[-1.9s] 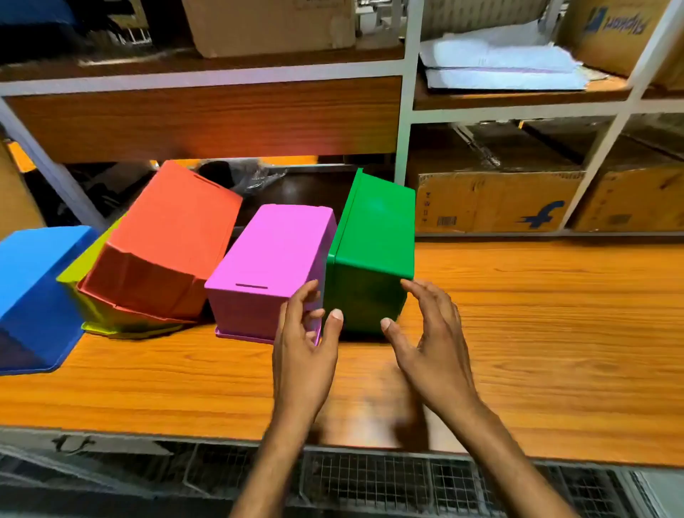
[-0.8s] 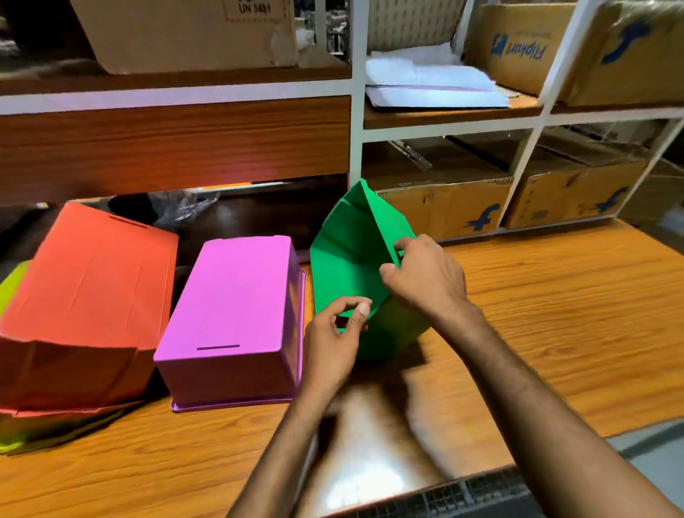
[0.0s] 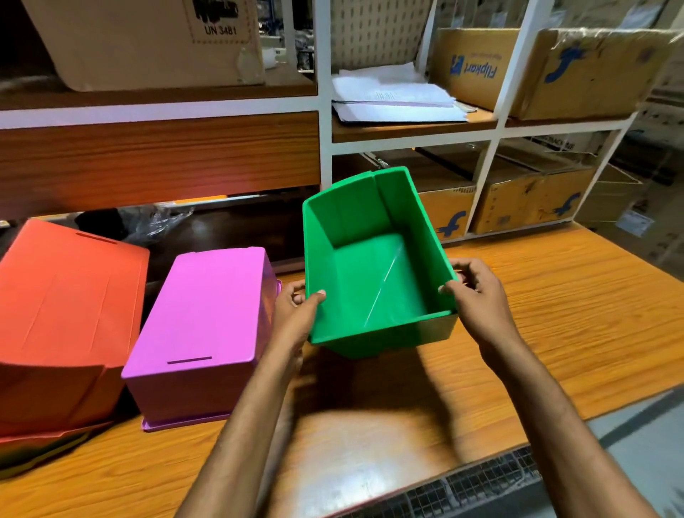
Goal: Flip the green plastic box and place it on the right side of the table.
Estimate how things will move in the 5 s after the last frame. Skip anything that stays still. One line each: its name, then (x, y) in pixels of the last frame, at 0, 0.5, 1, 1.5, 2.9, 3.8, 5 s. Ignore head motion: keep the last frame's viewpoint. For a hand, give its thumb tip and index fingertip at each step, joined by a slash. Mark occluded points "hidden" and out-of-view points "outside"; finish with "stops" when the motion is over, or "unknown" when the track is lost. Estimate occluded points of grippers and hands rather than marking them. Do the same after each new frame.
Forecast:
green plastic box: (376, 265) (366, 287) (364, 289) (381, 325) outside outside outside
left hand: (319, 295)/(313, 286) (297, 296)/(298, 287) (292, 341)/(292, 288) (300, 352)/(304, 315) outside outside outside
right hand: (444, 286)/(442, 267) (432, 294)/(423, 280) (435, 337)/(427, 284) (445, 356)/(446, 305) outside outside outside

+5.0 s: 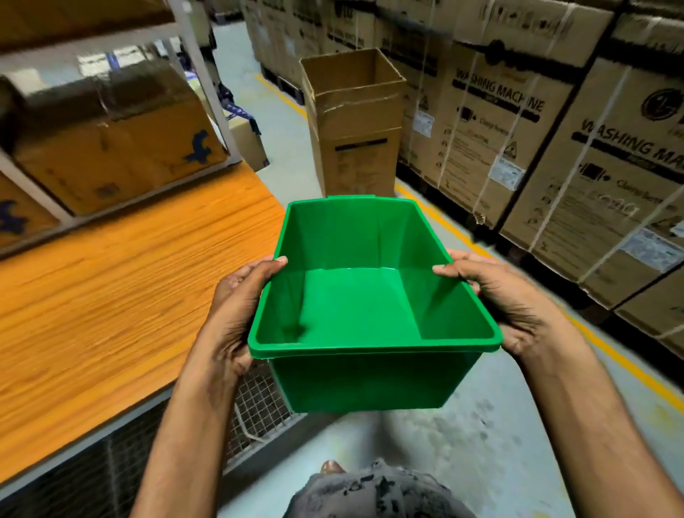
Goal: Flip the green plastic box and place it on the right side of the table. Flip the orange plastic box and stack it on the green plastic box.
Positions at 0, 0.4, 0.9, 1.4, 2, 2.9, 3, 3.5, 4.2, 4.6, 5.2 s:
green plastic box: (369, 302) (308, 272) (275, 238) (201, 192) (218, 209) (214, 207) (214, 207) (214, 207) (214, 207) hidden hidden
left hand: (284, 259)/(287, 253) (207, 232)/(212, 231) (186, 228)/(183, 220) (155, 238)/(136, 213) (157, 213)/(159, 201) (141, 195)/(128, 195) (141, 201)/(127, 201) (220, 315)/(192, 301) outside outside outside
right hand: (432, 272)/(420, 258) (347, 226)/(334, 215) (304, 190)/(286, 181) (259, 182)/(243, 141) (254, 165)/(239, 156) (265, 159)/(262, 142) (269, 160)/(267, 139) (272, 277)/(258, 258) outside outside outside

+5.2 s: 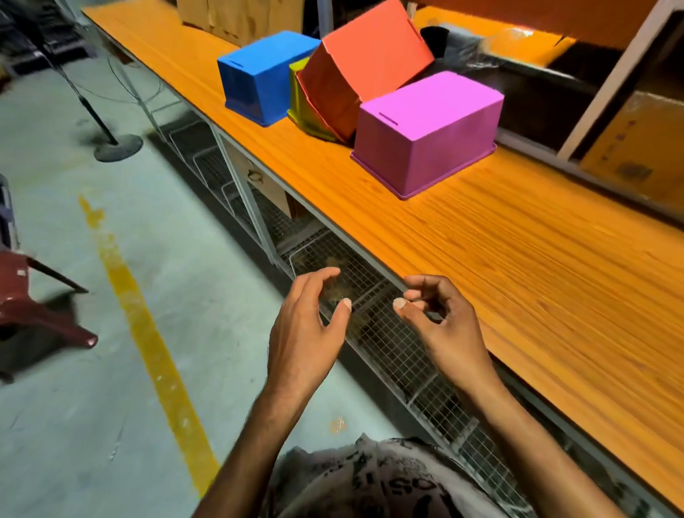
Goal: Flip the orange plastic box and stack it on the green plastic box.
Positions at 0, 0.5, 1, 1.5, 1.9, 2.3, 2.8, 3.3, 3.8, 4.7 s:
orange plastic box: (361, 66) (361, 66) (361, 66) (361, 66) (359, 68) (357, 68) outside outside outside outside
left hand: (344, 295)/(339, 265) (303, 173)/(303, 147) (289, 99)/(288, 75) (328, 35)/(331, 16) (341, 34)/(345, 21) (332, 17)/(339, 9) outside outside outside outside
right hand: (397, 299)/(403, 281) (334, 180)/(345, 168) (308, 99)/(318, 87) (342, 54)/(350, 48) (363, 53)/(391, 55) (365, 50)/(390, 56) outside outside outside outside

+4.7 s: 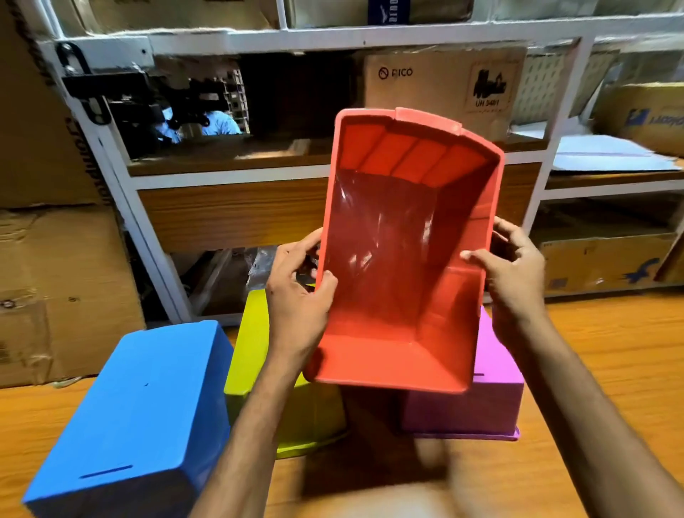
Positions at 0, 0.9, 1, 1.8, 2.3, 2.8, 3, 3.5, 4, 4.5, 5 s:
orange plastic box: (404, 251) hidden hidden outside outside outside hidden hidden outside outside outside

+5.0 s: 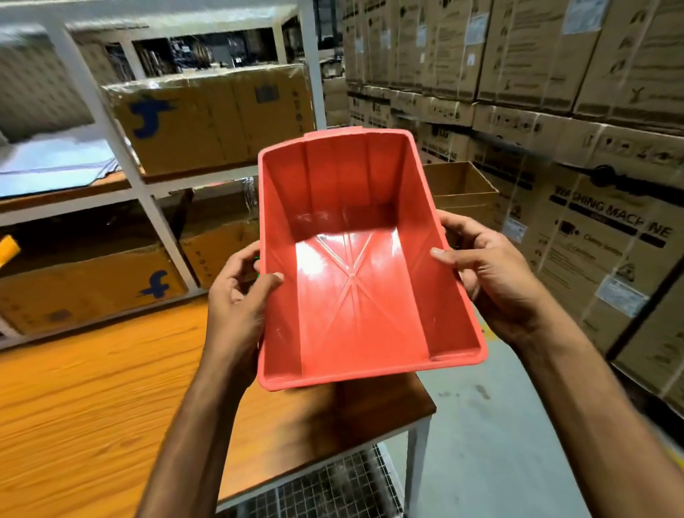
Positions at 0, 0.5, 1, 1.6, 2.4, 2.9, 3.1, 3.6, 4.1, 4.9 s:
orange plastic box: (358, 262) (321, 211) (362, 246) (353, 152) (299, 242) (304, 237) (310, 243) (315, 266) (317, 273) (315, 273)
left hand: (278, 275)/(270, 240) (272, 214)/(282, 167) (309, 150)/(308, 130) (278, 187)/(241, 165) (230, 212)/(241, 222) (238, 221)/(240, 225) (249, 234)/(249, 234) (259, 261)/(260, 261) (265, 278)/(263, 276) (266, 276)/(249, 259)
right hand: (435, 261)/(426, 220) (394, 199)/(391, 148) (375, 159)/(369, 142) (418, 149)/(426, 144) (354, 179)/(348, 172) (353, 195)/(350, 186) (350, 213)/(357, 199) (360, 241)/(356, 235) (360, 255)/(354, 252) (358, 258)/(349, 240)

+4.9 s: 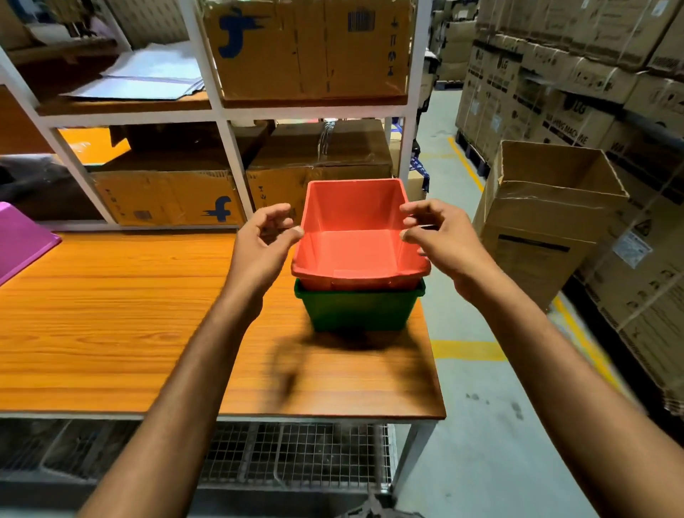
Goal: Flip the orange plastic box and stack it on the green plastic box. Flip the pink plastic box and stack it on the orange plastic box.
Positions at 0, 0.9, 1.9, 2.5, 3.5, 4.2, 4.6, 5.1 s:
pink plastic box: (21, 241) (21, 241) (21, 241) (21, 241) outside outside (3, 248) outside
left hand: (298, 228)/(288, 206) outside outside outside outside outside outside outside
right hand: (404, 234)/(400, 211) outside outside outside outside outside outside outside

